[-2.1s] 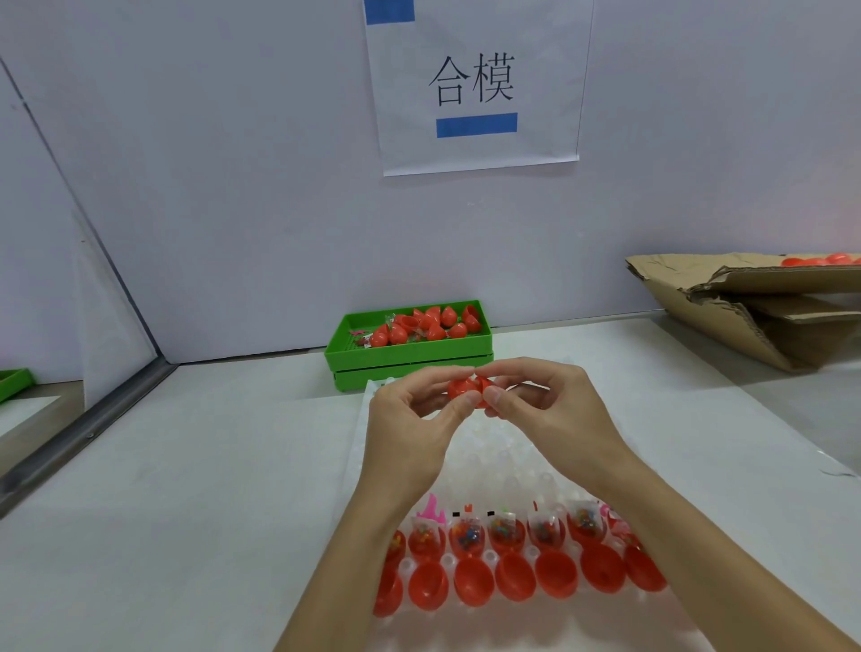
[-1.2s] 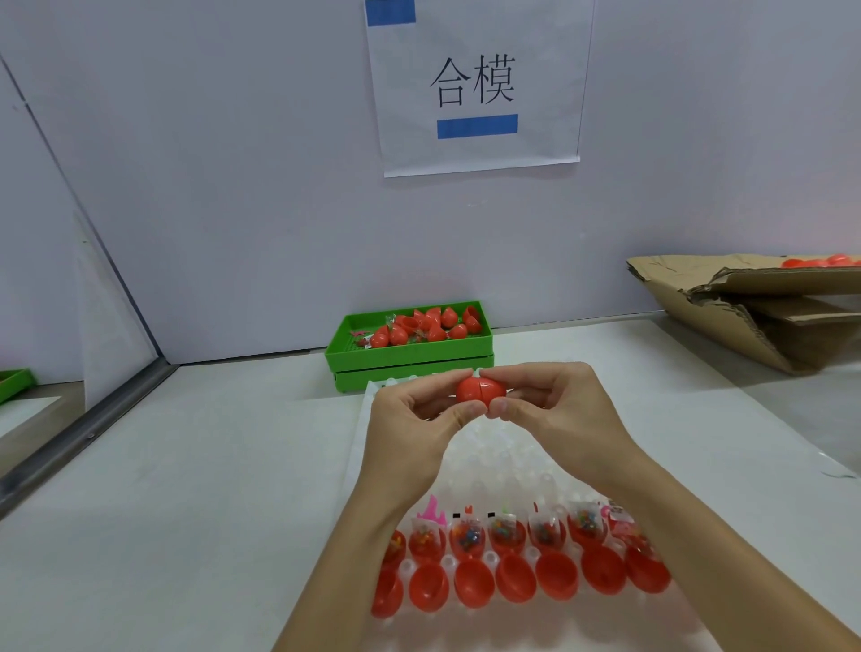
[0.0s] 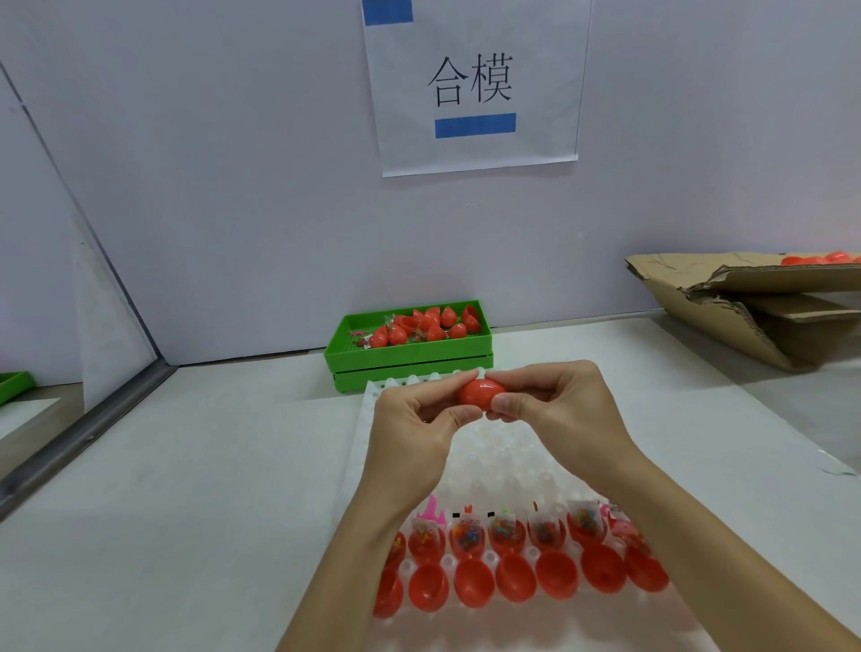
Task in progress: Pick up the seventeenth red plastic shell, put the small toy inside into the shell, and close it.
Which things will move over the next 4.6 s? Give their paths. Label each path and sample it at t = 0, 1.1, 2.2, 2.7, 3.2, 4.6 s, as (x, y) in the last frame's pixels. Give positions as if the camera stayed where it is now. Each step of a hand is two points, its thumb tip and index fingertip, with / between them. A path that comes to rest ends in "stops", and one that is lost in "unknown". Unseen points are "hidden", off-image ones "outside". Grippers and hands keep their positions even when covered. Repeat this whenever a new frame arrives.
red plastic egg shell with toy: (480, 394) (474, 396) (479, 400) (478, 390) (469, 382) (434, 364)
left hand: (477, 408)/(479, 367) (465, 404)/(481, 372) (471, 408)/(470, 378) (475, 400)/(474, 374) (487, 393)/(469, 361) (438, 365)/(443, 334)
right hand: (488, 398)/(483, 372) (482, 400)/(464, 380) (488, 406)/(482, 390) (491, 393)/(477, 374) (489, 380)/(480, 349) (502, 370)/(477, 358)

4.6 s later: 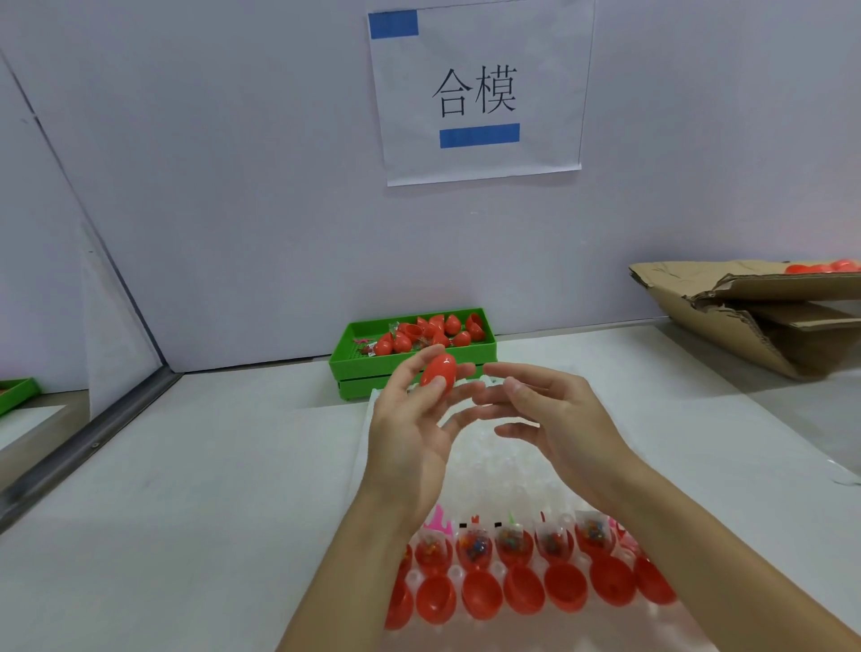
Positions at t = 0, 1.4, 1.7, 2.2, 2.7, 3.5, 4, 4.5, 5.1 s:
red plastic egg shell with toy: (440, 372) (493, 391) (490, 394) (487, 406) (484, 391) (490, 386) stops
left hand: (444, 374)/(450, 343) (493, 408)/(487, 364) (489, 406)/(485, 369) (479, 415)/(486, 377) (490, 399)/(490, 374) (483, 400)/(479, 367) (494, 401)/(482, 366) (498, 400)/(483, 359) (499, 396)/(487, 359)
right hand: (508, 379)/(483, 367) (499, 388)/(499, 371) (494, 395)/(495, 382) (492, 408)/(493, 395) (495, 384)/(487, 375) (512, 372)/(500, 364) stops

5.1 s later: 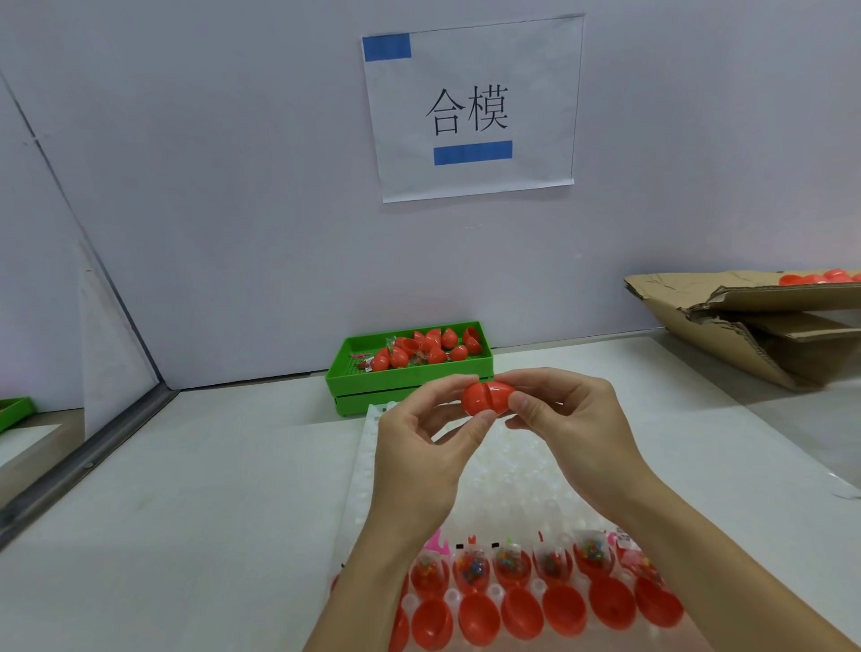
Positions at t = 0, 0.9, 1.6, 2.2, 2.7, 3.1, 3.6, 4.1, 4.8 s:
red plastic egg shell with toy: (488, 398) (489, 401) (488, 408) (480, 411) (481, 413) (480, 422) (476, 421) (482, 405) (484, 428)
left hand: (494, 413)/(482, 376) (493, 421)/(479, 375) (489, 420)/(485, 381) (477, 419)/(477, 386) (473, 425)/(483, 388) (455, 425)/(475, 395) (467, 430)/(483, 402) (494, 415)/(486, 390) (515, 457)/(504, 391)
right hand: (509, 394)/(498, 376) (504, 392)/(496, 378) (503, 397)/(495, 387) (495, 407)/(487, 399) (496, 408)/(487, 398) (493, 417)/(485, 414) (493, 413)/(482, 413) (496, 393)/(483, 377) (502, 419)/(494, 404)

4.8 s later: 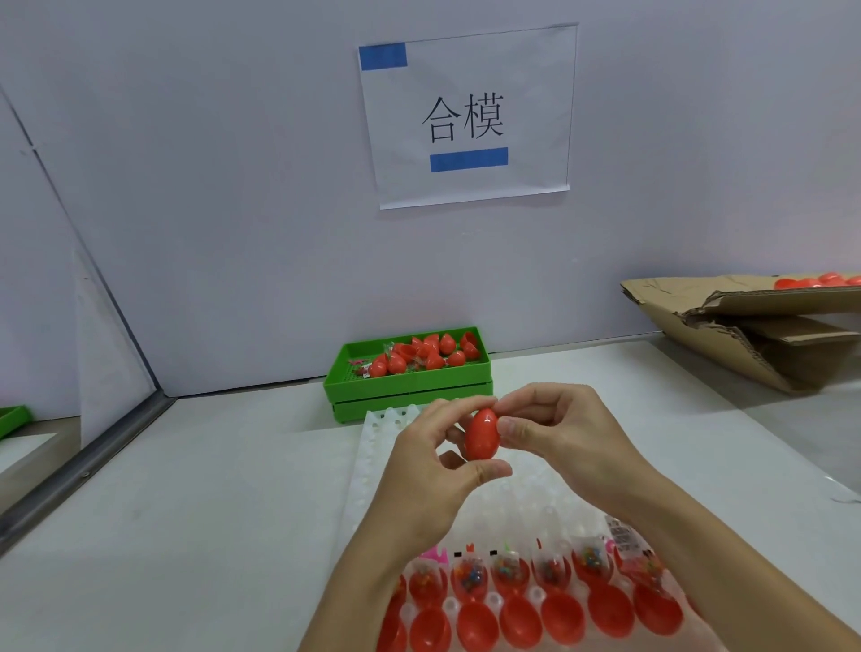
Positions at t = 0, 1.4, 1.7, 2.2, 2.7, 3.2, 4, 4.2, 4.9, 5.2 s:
red plastic egg shell with toy: (482, 434) (470, 417) (470, 428) (472, 412) (472, 417) (478, 411) (516, 335) (582, 292) (691, 284) (765, 282)
left hand: (513, 464)/(501, 398) (505, 435)/(488, 407) (491, 447)/(479, 430) (494, 435)/(473, 373) (487, 435)/(478, 387) (500, 435)/(473, 376) (501, 429)/(449, 365) (497, 432)/(449, 373) (484, 439)/(454, 388) (469, 428)/(464, 405)
right hand: (499, 426)/(491, 411) (490, 407)/(458, 411) (458, 439)/(445, 418) (485, 404)/(455, 414) (468, 420)/(474, 407) (485, 404)/(461, 414) (515, 330)/(506, 353) (588, 282)/(577, 302) (664, 277)/(643, 274) (576, 303)/(558, 303)

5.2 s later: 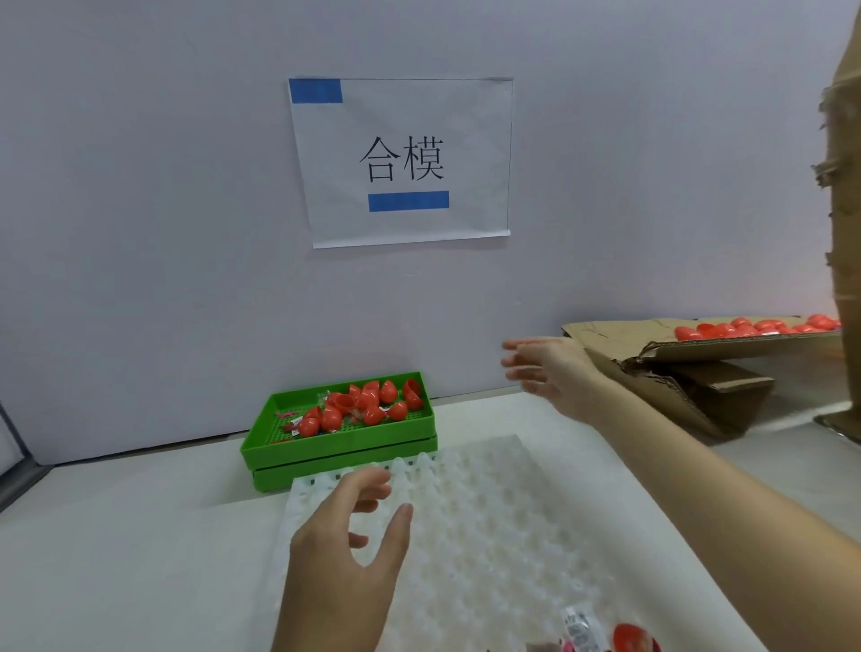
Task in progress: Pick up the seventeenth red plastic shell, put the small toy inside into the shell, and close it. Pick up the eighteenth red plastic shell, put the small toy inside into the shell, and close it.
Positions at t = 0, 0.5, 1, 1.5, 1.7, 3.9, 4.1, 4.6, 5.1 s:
red plastic egg shell with toy: outside outside outside outside outside hidden hidden hidden (307, 607)
left hand: (408, 509)/(402, 485) (302, 490)/(314, 541) (281, 518)/(247, 582) (308, 515)/(304, 577) (301, 505)/(305, 568) (290, 503)/(297, 551) (291, 502)/(299, 552) (292, 505)/(300, 553) (299, 502)/(323, 525)
right hand: (520, 352)/(502, 352) (551, 445)/(534, 454) (565, 466)/(553, 477) (562, 456)/(547, 460) (555, 440)/(538, 443) unknown

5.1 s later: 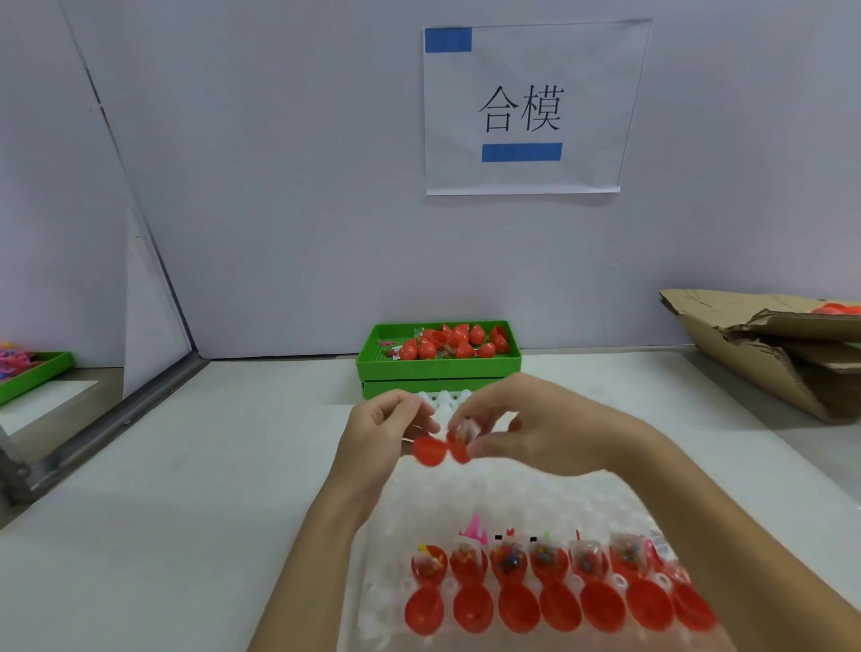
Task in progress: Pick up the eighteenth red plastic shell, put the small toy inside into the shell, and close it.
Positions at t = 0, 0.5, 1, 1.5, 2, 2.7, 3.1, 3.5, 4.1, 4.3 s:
red plastic egg shell with toy: (447, 446) (511, 435) (507, 432) (507, 430) (511, 428) (518, 433) stops
left hand: (414, 399)/(433, 419) (503, 447)/(488, 426) (501, 440)/(489, 424) (512, 435)/(508, 409) (521, 434)/(523, 409) (531, 444)/(535, 411) (527, 441)/(525, 401) (526, 438)/(526, 397) (516, 440)/(526, 406) (513, 439)/(523, 406)
right hand: (459, 447)/(447, 445) (521, 443)/(517, 434) (519, 441)/(521, 422) (522, 437)/(506, 412) (517, 443)/(506, 426) (523, 432)/(520, 419) (530, 427)/(515, 404) (527, 422)/(520, 405) (529, 435)/(528, 417) (528, 436)/(525, 415)

